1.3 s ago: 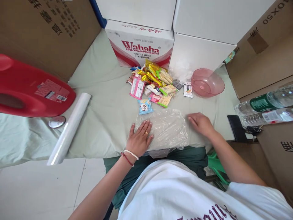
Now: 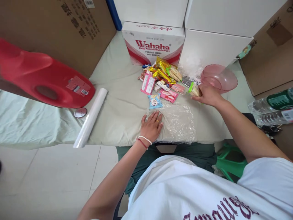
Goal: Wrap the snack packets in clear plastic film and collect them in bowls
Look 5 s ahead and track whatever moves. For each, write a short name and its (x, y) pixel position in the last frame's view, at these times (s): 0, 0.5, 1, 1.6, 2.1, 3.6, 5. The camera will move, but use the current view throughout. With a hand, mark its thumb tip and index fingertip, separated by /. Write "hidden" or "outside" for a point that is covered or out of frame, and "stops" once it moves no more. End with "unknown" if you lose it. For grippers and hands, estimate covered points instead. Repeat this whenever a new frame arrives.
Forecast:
green and yellow cracker packets: (195, 90) (171, 118) (175, 114) (188, 128) (192, 125) (170, 119) (166, 120)
clear plastic film sheet: (176, 123) (176, 123) (176, 123) (176, 123) (176, 123) (172, 115) (169, 120)
left hand: (162, 123)/(163, 115) (162, 123)/(160, 112) (162, 123)/(160, 112) (162, 122)/(159, 111) (161, 121)/(158, 111) (146, 115)/(144, 120) (142, 117)/(141, 115)
right hand: (192, 98)/(198, 94) (173, 125)/(173, 114) (177, 121)/(177, 112) (192, 134)/(188, 123) (194, 134)/(191, 122) (188, 113)/(187, 117) (170, 125)/(161, 124)

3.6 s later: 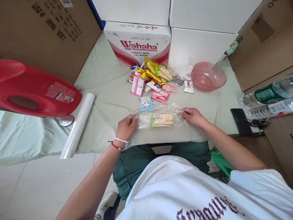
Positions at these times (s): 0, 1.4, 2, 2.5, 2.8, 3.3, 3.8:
green and yellow cracker packets: (162, 120) (158, 121) (163, 119) (163, 120) (155, 120) (162, 120) (160, 119)
clear plastic film sheet: (161, 117) (159, 122) (172, 119) (167, 121) (156, 120) (161, 120) (160, 120)
left hand: (137, 118)/(136, 123) (132, 120)/(132, 118) (166, 123)/(167, 124) (165, 131)/(168, 123) (164, 132)/(167, 125) (155, 130)/(160, 122) (155, 126)/(153, 113)
right hand: (179, 113)/(180, 117) (163, 126)/(153, 126) (167, 134)/(162, 134) (176, 118)/(176, 118) (160, 117)/(160, 118) (157, 132)/(152, 127) (163, 131)/(158, 122)

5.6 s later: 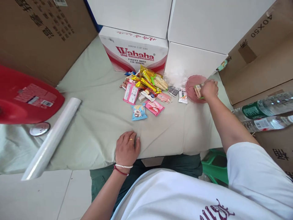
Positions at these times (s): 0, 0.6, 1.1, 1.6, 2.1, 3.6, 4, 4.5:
clear plastic film sheet: hidden (181, 85) (165, 132) (160, 135) (159, 138) (158, 138) (164, 138) (168, 138)
left hand: (138, 139)/(138, 134) (136, 139)/(137, 135) (157, 137)/(151, 129) (139, 127)/(139, 133) (140, 128)/(141, 134) (132, 135)/(129, 134) (148, 139)/(150, 131) (153, 137)/(159, 131)

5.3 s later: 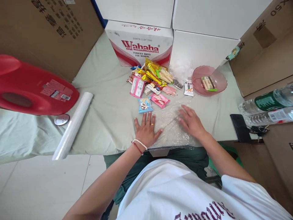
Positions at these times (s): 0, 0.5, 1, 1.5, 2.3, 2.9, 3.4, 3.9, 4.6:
clear plastic film sheet: (170, 126) (172, 127) (171, 130) (171, 130) (171, 130) (171, 130) (171, 130) (171, 130) (169, 119)
pink snack packet: (160, 100) (160, 100) (166, 99) (134, 94) (160, 117) (166, 126) (164, 126) (168, 125) (168, 125)
pink snack packet with white label: (137, 87) (137, 87) (137, 87) (145, 95) (161, 114) (166, 124) (165, 124) (168, 122) (168, 122)
left hand: (162, 129)/(155, 116) (158, 132)/(155, 118) stops
right hand: (179, 121)/(176, 112) (178, 101)/(178, 105) (165, 101)/(169, 99) (135, 93)/(129, 90) (162, 124)/(155, 106) (170, 131)/(165, 116) (167, 131)/(163, 116) (186, 149)/(182, 138) (185, 108)/(184, 106)

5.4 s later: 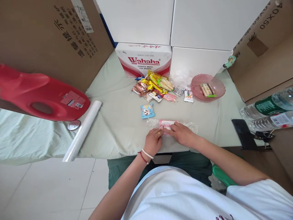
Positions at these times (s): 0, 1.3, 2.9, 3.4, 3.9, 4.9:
clear plastic film sheet: (172, 126) (180, 130) (167, 131) (211, 89) (197, 90) (199, 91)
pink snack packet: (167, 126) (169, 127) (167, 131) (211, 89) (197, 90) (199, 91)
pink snack packet with white label: (167, 125) (169, 127) (167, 131) (211, 89) (197, 90) (199, 91)
left hand: (159, 136)/(165, 132) (174, 138)/(174, 125) (166, 135)/(162, 124) (161, 129)/(160, 126) (146, 137)/(148, 135) (167, 130)/(166, 130)
right hand: (172, 133)/(162, 130) (187, 129)/(190, 129) (172, 127)/(170, 132) (213, 91)/(212, 89) (201, 79)/(202, 87) (169, 146)/(164, 144)

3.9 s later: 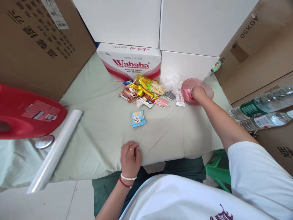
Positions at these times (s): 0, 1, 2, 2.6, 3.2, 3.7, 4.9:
clear plastic film sheet: hidden (159, 134) (162, 139) (161, 143) (160, 143) (160, 138) (162, 139)
left hand: (137, 148)/(139, 145) (160, 140)/(159, 139) (162, 148)/(159, 143) (148, 143)/(145, 145) (157, 144)/(147, 138) (130, 138)/(127, 138) (146, 137)/(149, 134)
right hand: (192, 83)/(193, 91) (163, 157)/(158, 154) (165, 142)/(167, 136) (175, 140)/(175, 139) (169, 139)/(170, 140) (180, 132)/(180, 133) (177, 132)/(177, 134)

